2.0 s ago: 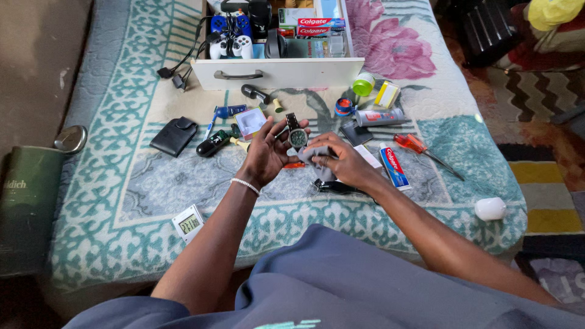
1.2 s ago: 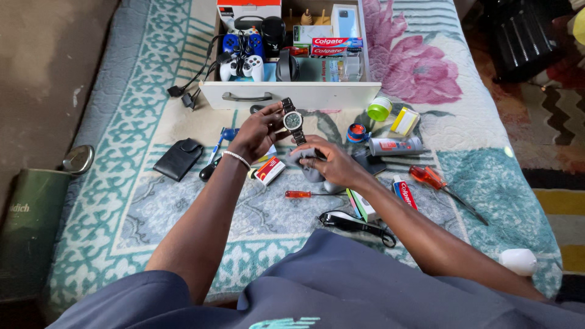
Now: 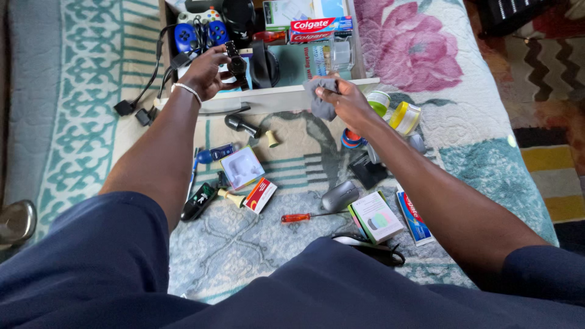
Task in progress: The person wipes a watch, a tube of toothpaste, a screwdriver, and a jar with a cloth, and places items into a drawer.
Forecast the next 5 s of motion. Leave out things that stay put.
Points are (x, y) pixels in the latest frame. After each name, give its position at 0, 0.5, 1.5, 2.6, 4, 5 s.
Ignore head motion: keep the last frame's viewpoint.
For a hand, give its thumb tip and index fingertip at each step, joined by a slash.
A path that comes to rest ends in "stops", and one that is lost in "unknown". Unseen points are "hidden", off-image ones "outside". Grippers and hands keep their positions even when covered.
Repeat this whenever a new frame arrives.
metal wristwatch: (237, 66) (240, 74) (241, 70) (238, 74) (248, 73) (248, 73)
grey cloth: (321, 97) (335, 90) (335, 95) (332, 105) (336, 103) (324, 214)
left hand: (229, 60)/(231, 48) (232, 72)/(235, 62) (234, 74)/(236, 71) (244, 91)/(241, 92) (249, 85)/(228, 89) (305, 216)/(305, 204)
right hand: (319, 91)/(313, 82) (333, 81)/(329, 78) (338, 100)/(335, 89) (335, 110)/(330, 101) (337, 105)/(335, 95) (331, 203)/(323, 201)

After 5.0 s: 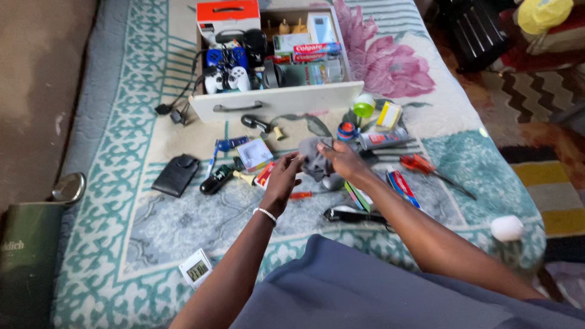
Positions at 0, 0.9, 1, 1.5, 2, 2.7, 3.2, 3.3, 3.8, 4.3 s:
grey cloth: (314, 158) (332, 207) (335, 207) (355, 199) (356, 191) (354, 194) (344, 209) (343, 209) (345, 188) (341, 187)
left hand: (299, 159)/(300, 156) (327, 202)/(329, 203) (331, 200)/(333, 202) (344, 188)/(342, 187) (346, 196)/(346, 200) (337, 193)/(335, 203) (332, 196)/(326, 205) (332, 195)/(324, 207) (244, 186)/(249, 191) (195, 187)/(191, 191)
right hand: (320, 145)/(313, 150) (338, 200)/(344, 190) (341, 205)/(348, 194) (361, 177)/(349, 180) (362, 185)/(353, 173) (351, 187)/(347, 181) (343, 212)/(335, 200) (341, 209)/(336, 196) (343, 189)/(340, 182) (337, 185)/(339, 176)

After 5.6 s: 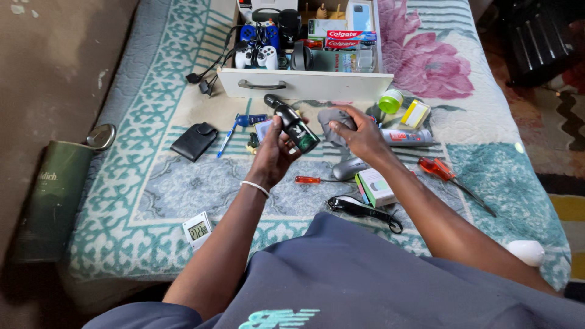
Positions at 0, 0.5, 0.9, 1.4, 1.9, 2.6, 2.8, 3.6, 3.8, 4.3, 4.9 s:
grey cloth: (334, 123) (316, 141) (326, 152) (338, 152) (343, 153) (338, 167) (356, 145) (351, 139) (348, 142) (339, 150) (332, 154)
black roll-on deodorant bottle: (297, 129) (317, 138) (322, 136) (330, 138) (334, 137) (334, 142) (337, 147) (336, 135) (337, 134) (339, 134) (329, 127)
left hand: (275, 117)/(293, 118) (304, 125)/(317, 129) (312, 128)/(327, 133) (317, 126)/(333, 138) (328, 132)/(339, 136) (325, 135)/(338, 141) (321, 133)/(336, 140) (318, 124)/(335, 131) (321, 123)/(341, 130) (321, 123)/(346, 129) (313, 114)/(337, 125)
right hand: (331, 125)/(331, 108) (339, 146)/(316, 148) (348, 152)/(316, 147) (360, 153)/(330, 151) (351, 169)/(336, 150) (345, 168)/(331, 170) (368, 148)/(345, 143) (371, 143)/(342, 130) (349, 177)/(330, 174) (360, 145)/(333, 148) (360, 163)/(329, 158)

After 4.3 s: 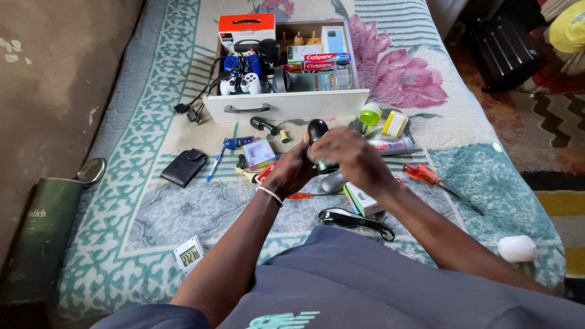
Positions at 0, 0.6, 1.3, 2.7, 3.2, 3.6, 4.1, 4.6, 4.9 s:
grey cloth: (319, 156) (313, 160) (334, 130) (330, 128) (331, 125) (348, 133) (351, 145) (333, 140) (330, 145)
black roll-on deodorant bottle: (321, 143) (311, 137) (330, 143) (327, 153) (333, 152) stops
left hand: (303, 134)/(327, 138) (294, 126)/(318, 134) (324, 150)/(332, 135) (319, 154)/(329, 142) (324, 151)/(336, 142) (333, 156)/(342, 149) (326, 151)/(336, 149) (329, 155)/(340, 151) (330, 153)/(337, 154)
right hand: (338, 150)/(313, 155) (340, 167)/(310, 165) (346, 139)/(328, 116) (349, 141)/(324, 118) (352, 137)/(328, 121) (345, 138)/(344, 121) (347, 149)/(343, 131) (355, 144)/(329, 143) (338, 160)/(326, 147)

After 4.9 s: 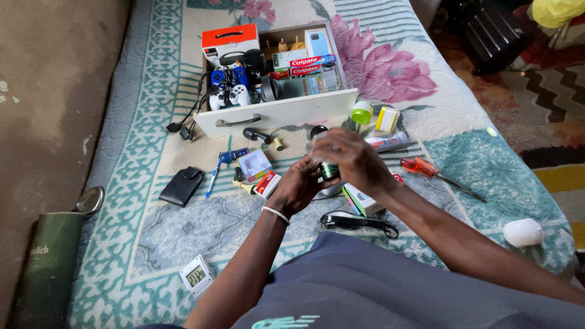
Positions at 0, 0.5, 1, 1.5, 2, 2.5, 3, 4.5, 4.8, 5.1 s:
grey cloth: (317, 151) (317, 158) (316, 159) (318, 140) (321, 154) (338, 136) (331, 135) (312, 120) (325, 97) (338, 88)
black roll-on deodorant bottle: (325, 157) (325, 156) (328, 168) (324, 164) (314, 157) (324, 162) (314, 152) (292, 101) (285, 72) (266, 45)
left hand: (320, 157)/(327, 157) (317, 157)/(327, 155) (321, 163)/(330, 161) (315, 164)/(325, 157) (307, 160)/(318, 153) (314, 163)/(327, 157) (303, 156)/(314, 156) (272, 82)/(277, 85) (273, 57)/(275, 57) (261, 37)/(257, 31)
right hand: (327, 165)/(313, 153) (329, 180)/(317, 162) (328, 155)/(310, 160) (338, 142)/(310, 140) (337, 166)/(315, 148) (334, 139)/(323, 128) (324, 132)/(318, 121) (304, 114)/(302, 110) (319, 91)/(320, 91) (343, 98)/(337, 84)

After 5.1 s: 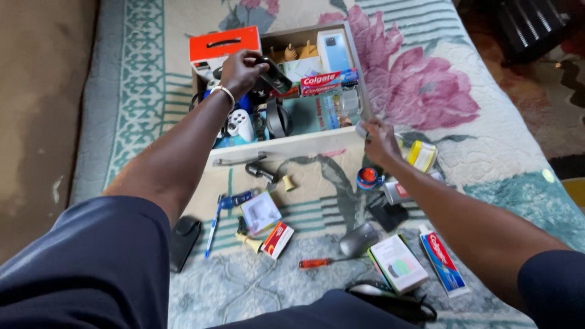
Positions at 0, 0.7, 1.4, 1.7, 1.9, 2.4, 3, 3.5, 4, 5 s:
grey cloth: (364, 129) (360, 126) (357, 125) (357, 124) (357, 125) (356, 124) (356, 125) (356, 129) (356, 146) (337, 264)
black roll-on deodorant bottle: (273, 76) (266, 49) (263, 56) (262, 59) (262, 59) (263, 63) (260, 59) stops
left hand: (267, 68)/(261, 58) (268, 50)/(262, 37) (263, 57)/(259, 43) (262, 59)/(258, 46) (263, 58)/(259, 46) (264, 64)/(260, 51) (265, 66)/(251, 62) (264, 100)/(252, 80) (257, 145)/(242, 130) (327, 273)/(321, 271)
right hand: (370, 141)/(363, 122) (370, 138)/(358, 121) (368, 137)/(357, 120) (369, 136)/(356, 120) (368, 137)/(357, 121) (368, 136)/(355, 120) (367, 136)/(355, 120) (367, 138)/(354, 122) (359, 145)/(358, 134) (344, 259)/(344, 241)

